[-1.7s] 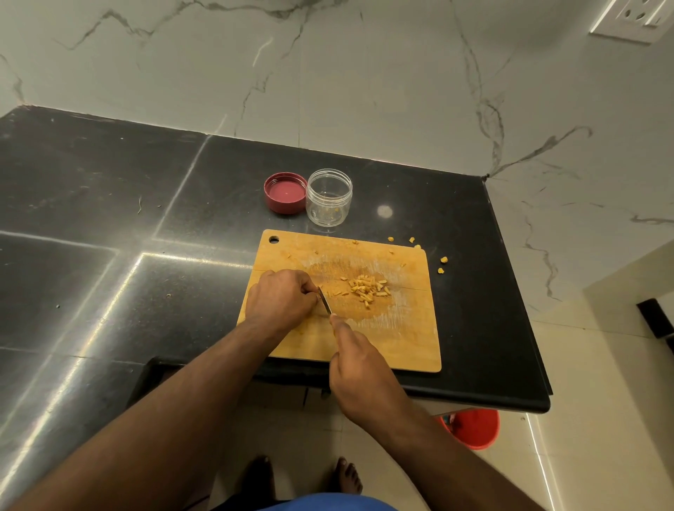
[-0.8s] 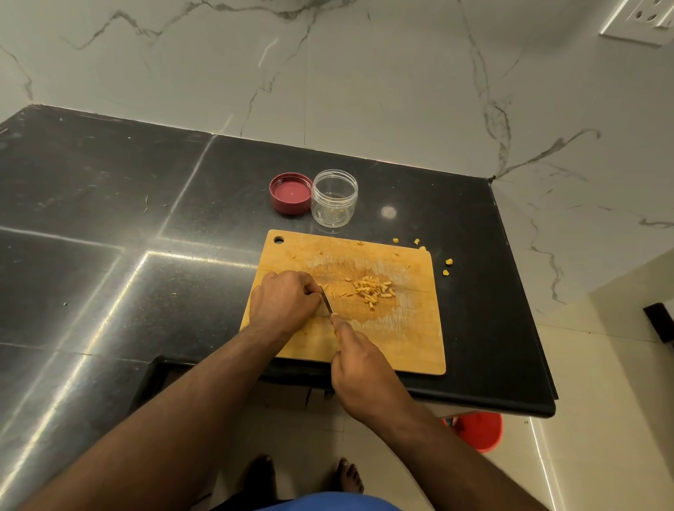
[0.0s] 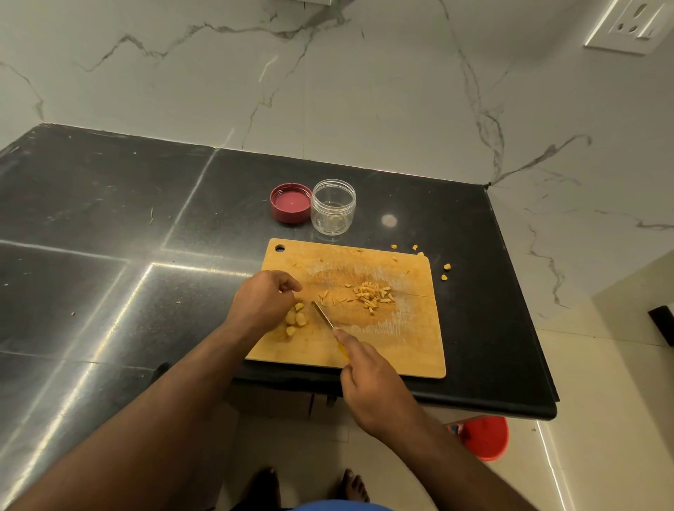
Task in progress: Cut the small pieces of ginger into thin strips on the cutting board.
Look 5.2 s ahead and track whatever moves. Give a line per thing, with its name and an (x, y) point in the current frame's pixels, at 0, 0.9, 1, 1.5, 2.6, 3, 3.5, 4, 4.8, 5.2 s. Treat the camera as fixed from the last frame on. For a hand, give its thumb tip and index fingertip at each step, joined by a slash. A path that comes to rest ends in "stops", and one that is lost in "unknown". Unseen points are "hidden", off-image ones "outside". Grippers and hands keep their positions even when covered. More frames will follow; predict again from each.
yellow-handled knife: (334, 330) (360, 324) (352, 329) (346, 332) (366, 334) (369, 330) (372, 330) (370, 327) (362, 325) (349, 315)
ginger slice: (291, 317) (291, 317) (291, 317) (286, 308) (307, 301) (328, 303) stops
left hand: (286, 289)/(299, 286) (282, 297)/(288, 291) (289, 305)/(290, 296) (287, 304)/(288, 298) (305, 289)/(309, 290) (331, 296)/(324, 289) (327, 291)/(325, 283) (333, 289)/(331, 280) (331, 290)/(327, 284) (330, 292)/(329, 289)
right hand: (344, 360)/(335, 322) (365, 354)/(360, 317) (358, 356)/(353, 319) (352, 357)/(347, 321) (373, 361)/(366, 325) (375, 355)/(369, 319) (380, 353)/(373, 318) (376, 352)/(371, 315) (367, 347)/(363, 312) (355, 342)/(348, 308)

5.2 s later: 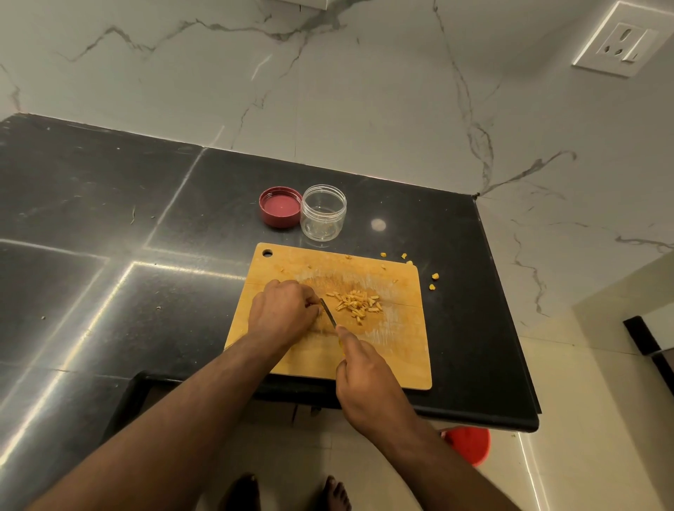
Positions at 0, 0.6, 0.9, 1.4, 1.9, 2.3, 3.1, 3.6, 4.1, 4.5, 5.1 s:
yellow-handled knife: (336, 326) (350, 334) (337, 328) (335, 332) (336, 330) (330, 324) (331, 327) (346, 343) (330, 328) stops
right hand: (341, 353)/(336, 318) (353, 362)/(348, 323) (341, 354)/(337, 318) (339, 360)/(334, 322) (339, 355)/(336, 318) (336, 352)/(331, 316) (336, 354)/(330, 317) (346, 373)/(344, 332) (335, 356)/(331, 318) (333, 366)/(329, 327) (332, 358)/(327, 320)

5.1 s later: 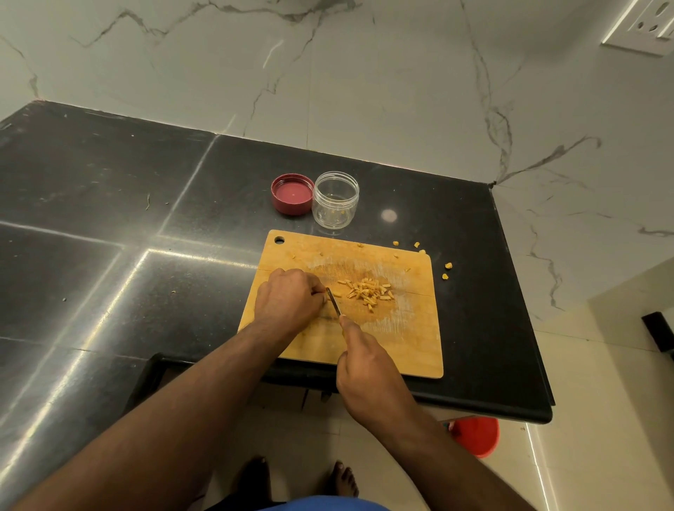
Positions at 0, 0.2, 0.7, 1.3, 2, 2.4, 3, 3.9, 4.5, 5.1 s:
yellow-handled knife: (340, 315) (336, 311) (348, 321) (339, 321) (335, 315) (355, 324) (334, 315) (334, 315) (340, 319) (336, 321)
right hand: (344, 344)/(339, 307) (341, 342)/(337, 305) (351, 349)/(348, 311) (340, 353)/(338, 314) (340, 344)/(336, 307) (354, 360)/(350, 319) (339, 348)/(335, 309) (339, 346)/(335, 310) (344, 349)/(342, 310) (339, 354)/(336, 316)

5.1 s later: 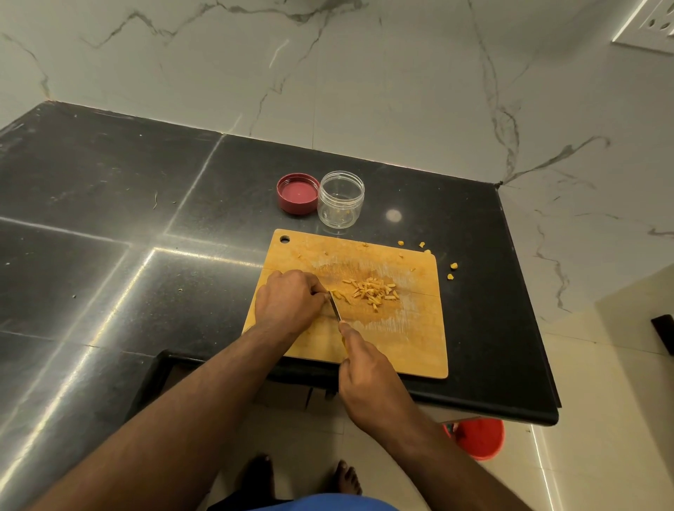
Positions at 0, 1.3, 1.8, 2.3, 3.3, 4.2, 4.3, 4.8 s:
yellow-handled knife: (340, 320) (365, 333) (371, 330) (351, 337) (356, 325) (358, 334) (358, 332) (360, 317)
ginger slice: hidden hidden hidden hidden (291, 320) (296, 318) (302, 312) (317, 292)
left hand: (322, 290)/(322, 292) (312, 290)/(328, 286) (326, 295)/(334, 286) (295, 278)/(309, 276) (284, 284)/(295, 282) (296, 315)/(301, 313) (300, 304)/(305, 302) (324, 288)/(325, 285)
right hand: (343, 353)/(340, 315) (374, 358)/(366, 324) (380, 358)/(374, 322) (365, 363)/(351, 330) (367, 353)/(358, 318) (365, 355)/(358, 321) (367, 355)/(360, 321) (370, 337)/(363, 305)

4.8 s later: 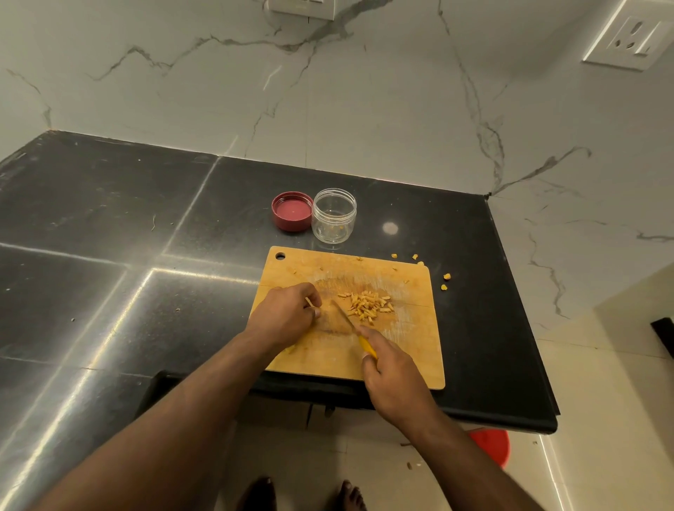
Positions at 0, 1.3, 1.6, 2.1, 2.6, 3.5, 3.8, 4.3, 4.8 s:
yellow-handled knife: (356, 330) (350, 331) (342, 329) (342, 336) (340, 330) (341, 332) (333, 327) (346, 339) (331, 328)
ginger slice: (313, 307) (323, 313) (326, 311) (326, 314) (325, 313) stops
right hand: (366, 349)/(358, 318) (357, 353)/(351, 319) (348, 353)/(343, 319) (347, 366)/(343, 327) (345, 358)/(340, 320) (344, 360)/(340, 322) (338, 352)/(333, 318) (350, 367)/(346, 328) (336, 356)/(331, 319)

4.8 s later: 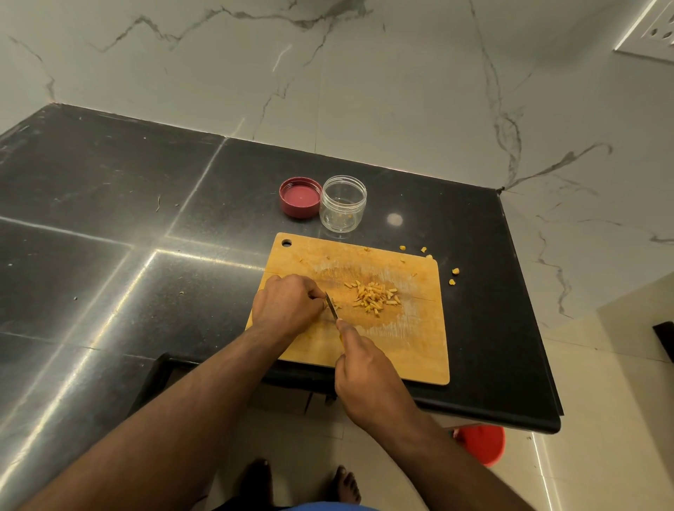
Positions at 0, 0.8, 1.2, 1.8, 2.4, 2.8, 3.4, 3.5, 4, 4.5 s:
yellow-handled knife: (337, 318) (336, 320) (348, 334) (339, 335) (337, 332) (347, 341) (356, 339) (358, 337) (357, 335) (344, 328)
ginger slice: hidden hidden hidden hidden (296, 306) (296, 306) (310, 303) (320, 302) stops
left hand: (321, 296)/(322, 298) (322, 296)/(320, 298) (319, 296)/(321, 297) (320, 296)/(319, 299) (286, 286)/(297, 282) (287, 293)/(291, 288) (310, 299)/(312, 296) (319, 297)/(322, 295) (319, 298)/(323, 290) (320, 296)/(322, 296)
right hand: (342, 347)/(338, 310) (341, 349)/(336, 313) (353, 363)/(348, 325) (343, 364)/(340, 326) (346, 360)/(340, 324) (357, 367)/(351, 331) (363, 363)/(356, 327) (365, 361)/(359, 326) (364, 360)/(359, 323) (348, 356)/(345, 320)

